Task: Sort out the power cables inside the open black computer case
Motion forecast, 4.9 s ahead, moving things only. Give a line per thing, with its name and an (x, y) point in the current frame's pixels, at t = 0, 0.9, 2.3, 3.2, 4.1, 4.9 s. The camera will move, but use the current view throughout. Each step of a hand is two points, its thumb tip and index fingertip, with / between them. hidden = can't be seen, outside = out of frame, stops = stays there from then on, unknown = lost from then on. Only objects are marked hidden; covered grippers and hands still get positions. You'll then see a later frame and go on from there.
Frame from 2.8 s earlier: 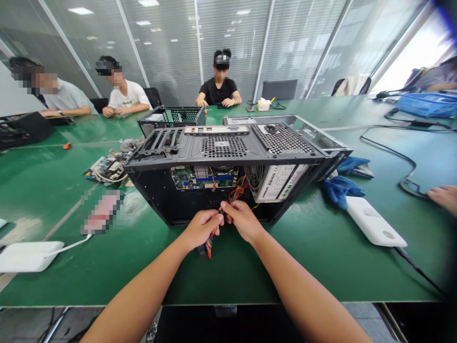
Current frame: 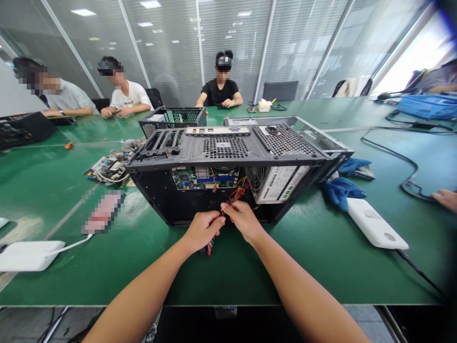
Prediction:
left hand: (225, 219)/(222, 228) (225, 219)/(222, 228) (222, 216)/(224, 225) (229, 214)/(225, 224) (220, 212)/(216, 216) (218, 211)/(212, 213)

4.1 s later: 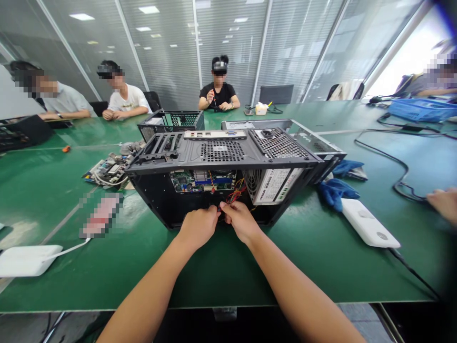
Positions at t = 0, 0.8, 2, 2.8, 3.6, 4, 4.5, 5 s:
multicolored power cable bundle: (219, 211) (219, 209) (218, 206) (220, 209) (218, 218) (226, 227) (229, 221) (222, 220)
left hand: (219, 214)/(215, 217) (217, 213)/(211, 215) (215, 211)/(213, 211) (219, 210)/(222, 218) (220, 214)/(224, 216) (233, 221)/(232, 223) (238, 224)/(229, 226) (229, 215)/(227, 222)
right hand: (220, 202)/(227, 213) (217, 200)/(226, 212) (224, 205)/(229, 216) (224, 208)/(219, 205) (227, 200)/(226, 211) (230, 198)/(229, 208) stops

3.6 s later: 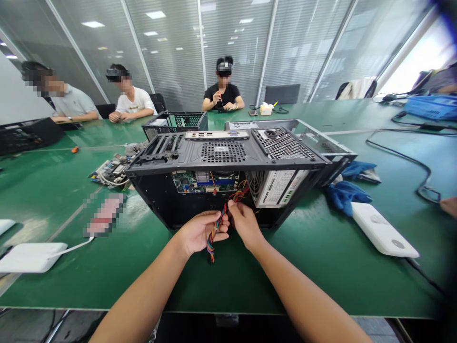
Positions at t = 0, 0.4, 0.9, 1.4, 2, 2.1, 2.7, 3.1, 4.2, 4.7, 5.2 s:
multicolored power cable bundle: (219, 220) (227, 230) (230, 224) (223, 223) (227, 217) (228, 218) (230, 216) (227, 221) (230, 216) stops
left hand: (221, 216)/(225, 218) (234, 223)/(233, 225) (239, 228)/(231, 228) (231, 217)/(229, 225) (227, 212)/(232, 223) (229, 210)/(231, 225) (231, 215)/(229, 228) (228, 214)/(229, 228) (232, 216)/(229, 230) (228, 220)/(226, 224) (228, 217)/(228, 230)

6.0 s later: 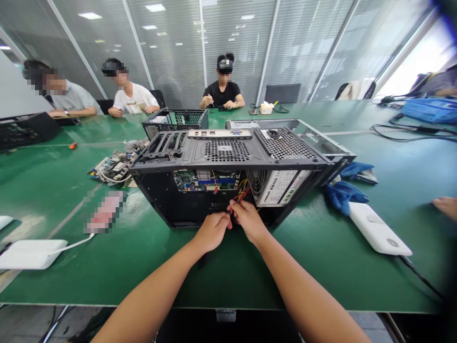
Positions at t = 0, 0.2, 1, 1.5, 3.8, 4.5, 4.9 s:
left hand: (227, 215)/(230, 229) (228, 218)/(227, 224) (227, 217)/(224, 221) (228, 214)/(229, 228) (227, 217)/(224, 222) (228, 213)/(230, 227) (228, 217)/(225, 222)

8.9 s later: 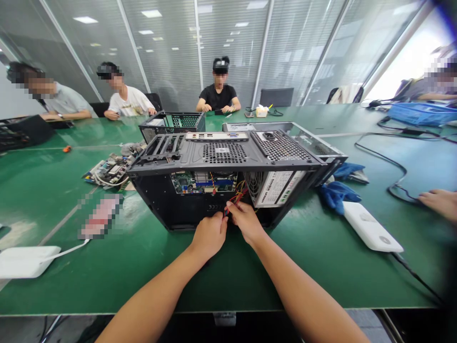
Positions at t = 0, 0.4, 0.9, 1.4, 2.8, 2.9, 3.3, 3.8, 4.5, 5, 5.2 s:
multicolored power cable bundle: (226, 213) (227, 213) (227, 213) (226, 214) (226, 214) (226, 214) (227, 214) (228, 214) (228, 215) (225, 225) (224, 227)
left hand: (224, 219)/(224, 224) (226, 218)/(227, 229) (225, 219)/(222, 223) (226, 217)/(227, 230) (224, 220)/(225, 227) (224, 219)/(224, 228) (224, 220)/(222, 223) (223, 215)/(228, 229) (228, 220)/(227, 228) (230, 214)/(234, 225) (232, 218)/(232, 225)

